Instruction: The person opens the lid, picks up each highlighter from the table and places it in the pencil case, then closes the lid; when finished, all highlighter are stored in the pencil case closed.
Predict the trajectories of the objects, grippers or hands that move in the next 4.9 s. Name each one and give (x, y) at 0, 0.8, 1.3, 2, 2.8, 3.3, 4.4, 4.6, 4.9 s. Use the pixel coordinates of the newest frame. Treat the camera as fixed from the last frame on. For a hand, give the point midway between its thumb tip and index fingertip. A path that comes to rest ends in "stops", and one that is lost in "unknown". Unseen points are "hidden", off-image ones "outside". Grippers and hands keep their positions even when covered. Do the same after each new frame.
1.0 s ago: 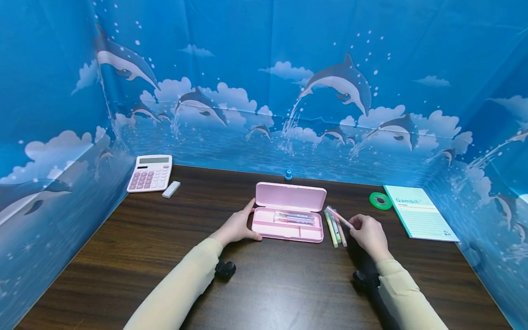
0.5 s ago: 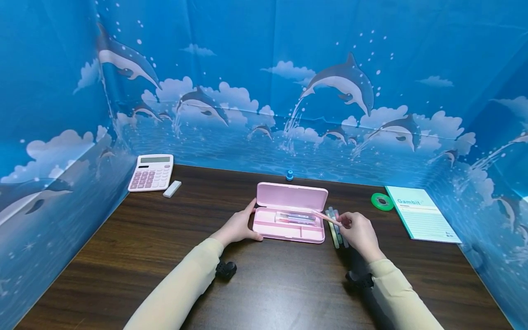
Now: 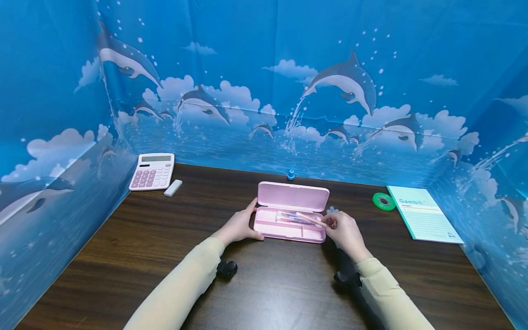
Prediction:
peach highlighter: (312, 220) (285, 223) (276, 224) (280, 229) stops
right hand: (319, 226) (293, 227) (283, 226) (303, 226) (337, 228) (340, 232) (349, 235) (347, 233) (339, 230)

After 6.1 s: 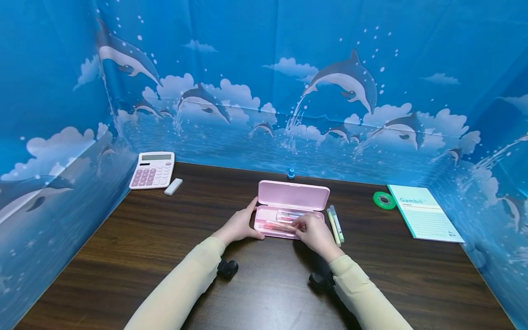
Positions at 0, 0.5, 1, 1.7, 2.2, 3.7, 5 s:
white and green highlighter: (337, 224) (337, 224) (337, 224) (337, 224) (341, 222) (326, 222) (283, 224)
right hand: (288, 229) (290, 226) (313, 224) (335, 231) (340, 234) (334, 231) (290, 229)

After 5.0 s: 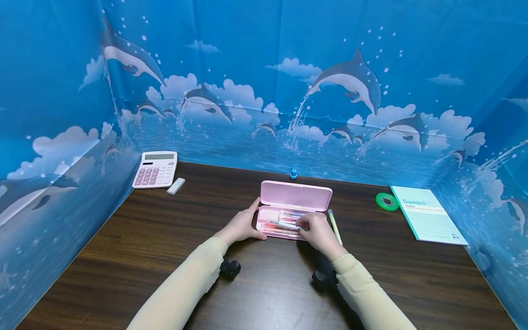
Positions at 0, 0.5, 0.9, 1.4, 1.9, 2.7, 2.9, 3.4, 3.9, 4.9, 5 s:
yellow highlighter: (335, 227) (335, 227) (335, 227) (335, 227) (335, 227) (338, 227) (340, 227) (337, 225) (321, 223) (287, 222) (284, 222)
right hand: (293, 230) (293, 225) (308, 224) (329, 227) (332, 233) (338, 236) (341, 236) (340, 233) (326, 230) (291, 227) (289, 226)

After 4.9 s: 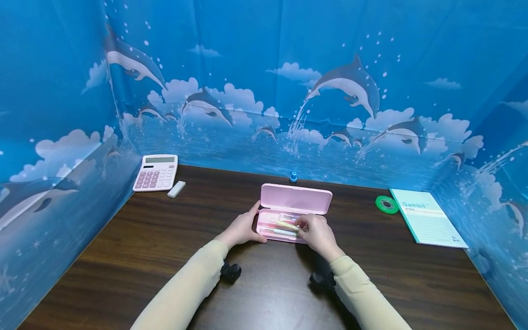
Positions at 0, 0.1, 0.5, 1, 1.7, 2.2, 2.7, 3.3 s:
right hand: (291, 229) (289, 229) (284, 228) (302, 222) (323, 218) (322, 218) (324, 214) (320, 220)

